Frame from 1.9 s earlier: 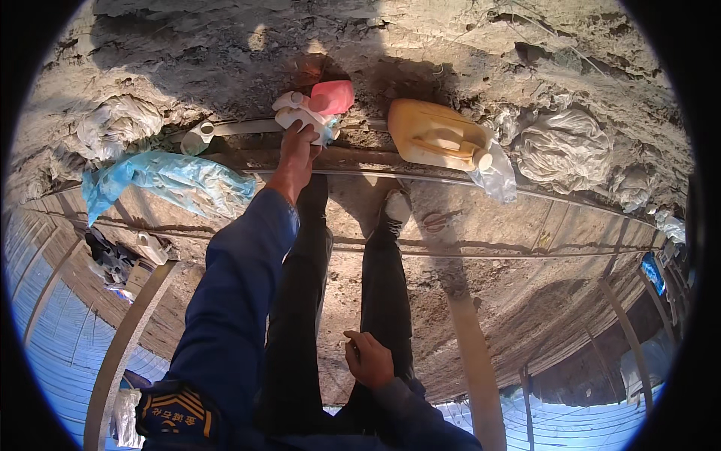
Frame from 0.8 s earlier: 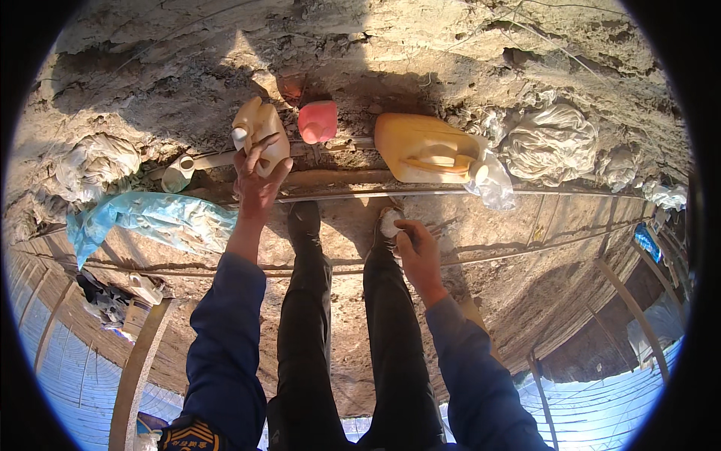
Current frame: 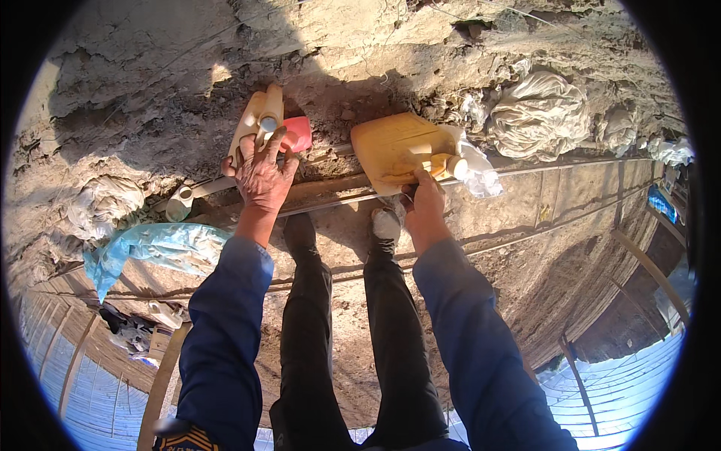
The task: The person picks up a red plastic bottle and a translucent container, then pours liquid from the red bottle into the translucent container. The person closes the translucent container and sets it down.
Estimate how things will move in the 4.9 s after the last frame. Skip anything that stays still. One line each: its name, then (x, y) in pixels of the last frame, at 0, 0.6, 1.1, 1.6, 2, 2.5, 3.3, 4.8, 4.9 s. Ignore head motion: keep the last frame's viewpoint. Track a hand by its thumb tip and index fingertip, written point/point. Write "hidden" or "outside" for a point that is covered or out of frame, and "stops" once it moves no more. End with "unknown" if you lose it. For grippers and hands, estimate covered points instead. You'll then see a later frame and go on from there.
red plastic bottle: (296, 133) (298, 135) (294, 188) (304, 292) (617, 199) (661, 157) (668, 157) (679, 166) (680, 166)
small translucent plastic container: (257, 124) (263, 121) (255, 173) (260, 275) (646, 164) (677, 149) (678, 148) hidden hidden
large yellow jerrycan with plastic film under its cap: (403, 152) (412, 188) (443, 280) (455, 343) (490, 343) (543, 313) (624, 272) (651, 235) (650, 233)
left hand: (290, 154)/(284, 130) (293, 155)/(287, 130) (270, 220)/(258, 201) (313, 313)/(291, 313) (620, 228)/(629, 213) (668, 166)/(672, 156) (675, 162)/(675, 154) unknown
right hand: (417, 167)/(415, 169) (427, 217)/(423, 217) (454, 317)/(445, 323) (457, 360)/(452, 356) (493, 362)/(480, 357) (555, 312)/(544, 312) (626, 289)/(619, 291) (656, 234)/(652, 236) (655, 233)/(651, 235)

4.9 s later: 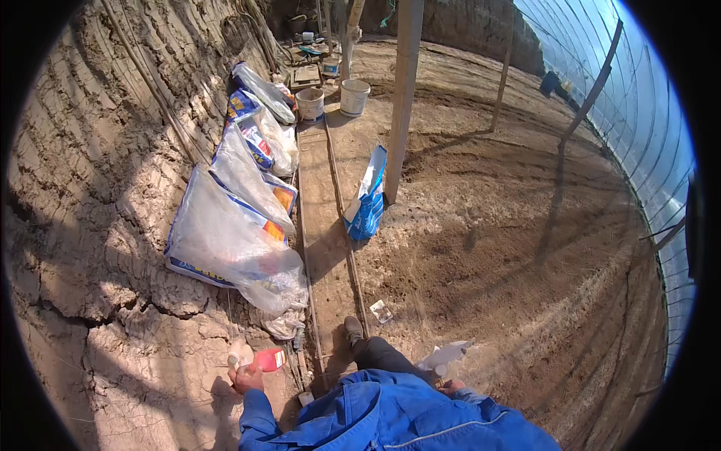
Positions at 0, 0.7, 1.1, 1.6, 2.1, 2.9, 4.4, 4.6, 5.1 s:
red plastic bottle: (268, 360) (255, 268) (264, 192) (270, 148) (290, 109) (335, 79) (375, 59) (372, 55) (369, 57)
small translucent plastic container: (240, 355) (229, 258) (244, 188) (255, 141) (281, 101) (330, 71) (367, 53) stops
large yellow jerrycan with plastic film under its cap: (437, 377) (403, 265) (390, 211) (373, 185) (367, 146) (387, 133) (429, 93) (427, 90) (423, 73)
left hand: (259, 365)/(250, 367) (245, 268)/(236, 269) (259, 197)/(251, 197) (264, 148)/(257, 148) (287, 109)/(282, 108) (331, 76)/(326, 74) (372, 57)/(368, 56) (370, 53)/(366, 52) (365, 55)/(362, 54)
right hand: (433, 390)/(439, 387) (407, 269)/(413, 272) (396, 212)/(402, 219) (373, 193)/(378, 198) (371, 147)/(376, 154) (379, 129)/(382, 137) (426, 92)/(428, 95) (429, 89)/(430, 92) (425, 71)/(428, 74)

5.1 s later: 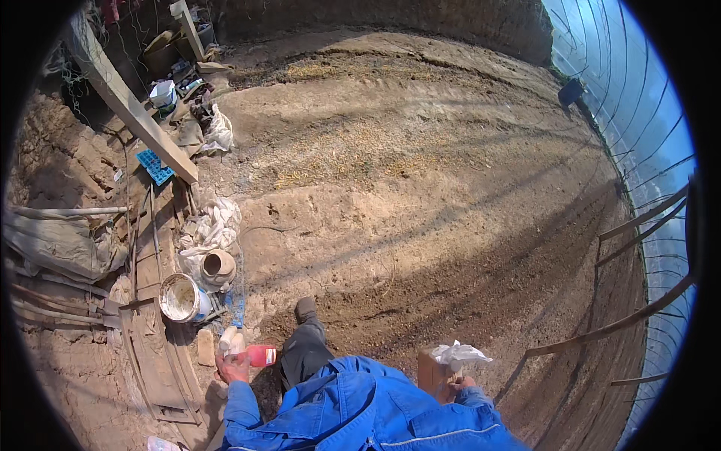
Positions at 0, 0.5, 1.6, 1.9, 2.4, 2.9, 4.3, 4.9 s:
red plastic bottle: (259, 356) (214, 218) (215, 136) (207, 124) (192, 93) (176, 80) (106, 115) (101, 111)
small translucent plastic container: (231, 343) (190, 205) (197, 134) (188, 124) (173, 97) (161, 86) (96, 122) (92, 117)
large yellow jerrycan with plastic film under its cap: (437, 373) (390, 318) (375, 146) (342, 116) (301, 69) (263, 51) (185, 59) (159, 73)
left hand: (246, 360)/(236, 360) (208, 227)/(199, 224) (207, 141)/(199, 143) (200, 128)/(192, 129) (185, 94)/(181, 97) (173, 82)/(169, 85) (105, 115)/(102, 118) (98, 111)/(94, 113)
right hand: (445, 386)/(450, 382) (389, 322)/(394, 323) (368, 156)/(375, 159) (339, 121)/(345, 123) (307, 66)/(311, 68) (272, 45)/(276, 45) (189, 46)/(193, 47) (163, 63)/(167, 63)

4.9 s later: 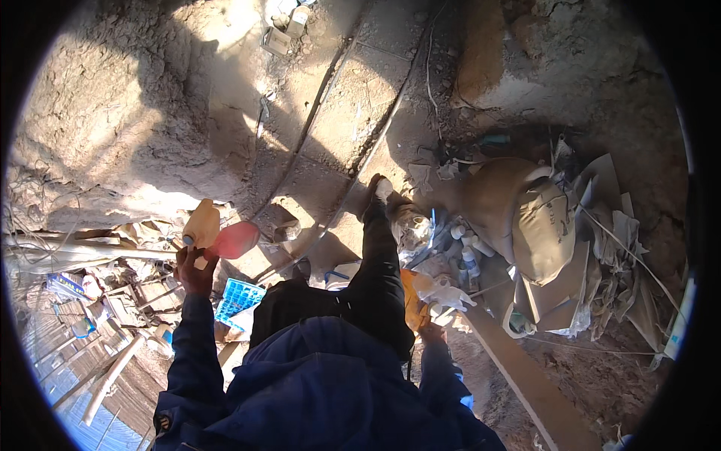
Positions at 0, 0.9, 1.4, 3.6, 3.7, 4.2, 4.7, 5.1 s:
red plastic bottle: (234, 240) (310, 98) (281, 96) (324, 134) stops
small translucent plastic container: (202, 227) (278, 89) (254, 98) (307, 148) stops
large yellow jerrycan with plastic film under its cap: (415, 300) (436, 180) (382, 90) (332, 33) (333, 35) (336, 34) (328, 37) (325, 37)
left hand: (214, 258)/(202, 253) (288, 117)/(278, 105) (277, 114)/(263, 108) (333, 147)/(322, 150) (331, 150)/(321, 154) (317, 154)/(314, 165) stops
right hand: (418, 329)/(423, 330) (454, 175)/(459, 177) (389, 68)/(391, 68) (324, 12)/(321, 4) (328, 10)/(325, 1) (331, 8)/(327, 2) (328, 14)/(317, 4) (310, 57)/(296, 54)

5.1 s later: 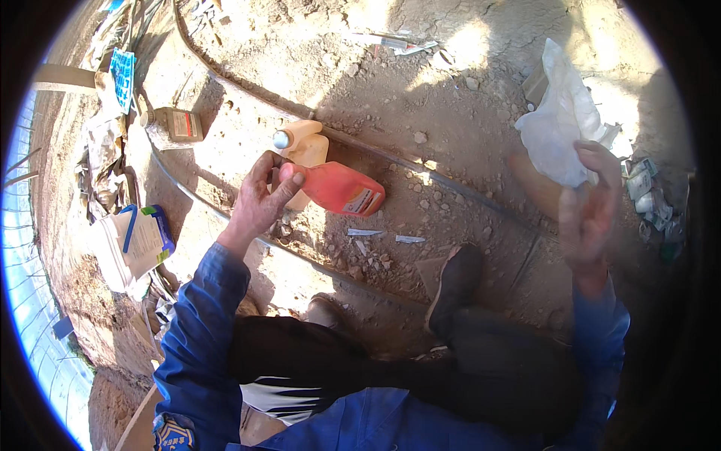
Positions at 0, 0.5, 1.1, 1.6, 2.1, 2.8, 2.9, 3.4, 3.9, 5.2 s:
red plastic bottle: (338, 188) (327, 193) (381, 225) (375, 239) (383, 223) (383, 237) (384, 238) (379, 241) (371, 238) (365, 211)
small translucent plastic container: (302, 151) (312, 149) (229, 137) (118, 83) (87, 98) (133, 116) (143, 117) (224, 116) (340, 85) (346, 93)
left hand: (303, 176)/(289, 172) (307, 183)/(301, 171) (174, 152)/(169, 145) (76, 133)/(85, 106) (57, 170)/(58, 151) (62, 157)/(61, 134) (67, 151)/(68, 127) (149, 106)/(159, 96) (317, 78)/(322, 62) (350, 234)/(381, 172)
right hand: (567, 195)/(588, 160) (314, 211)/(315, 168) (385, 245)/(381, 228) (387, 243)/(377, 227) (397, 246)/(394, 232) (385, 250)/(386, 231) (387, 253)/(386, 231) (381, 259)/(378, 235) (377, 255)/(365, 235) (372, 234)/(384, 210)

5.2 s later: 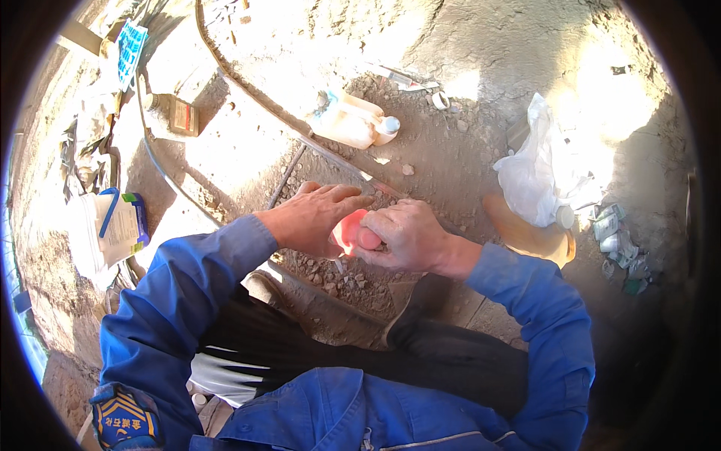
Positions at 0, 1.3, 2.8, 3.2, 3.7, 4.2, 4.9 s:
red plastic bottle: (354, 231) (318, 230) (318, 239) stops
left hand: (335, 250)/(371, 197) (319, 132)/(336, 103) (352, 116)/(352, 107) stops
right hand: (359, 252)/(373, 232) (320, 262)/(325, 243) (385, 134)/(397, 121) (386, 131)/(388, 119) (389, 131)/(385, 121) (393, 133)/(387, 119) (389, 139)/(387, 113)

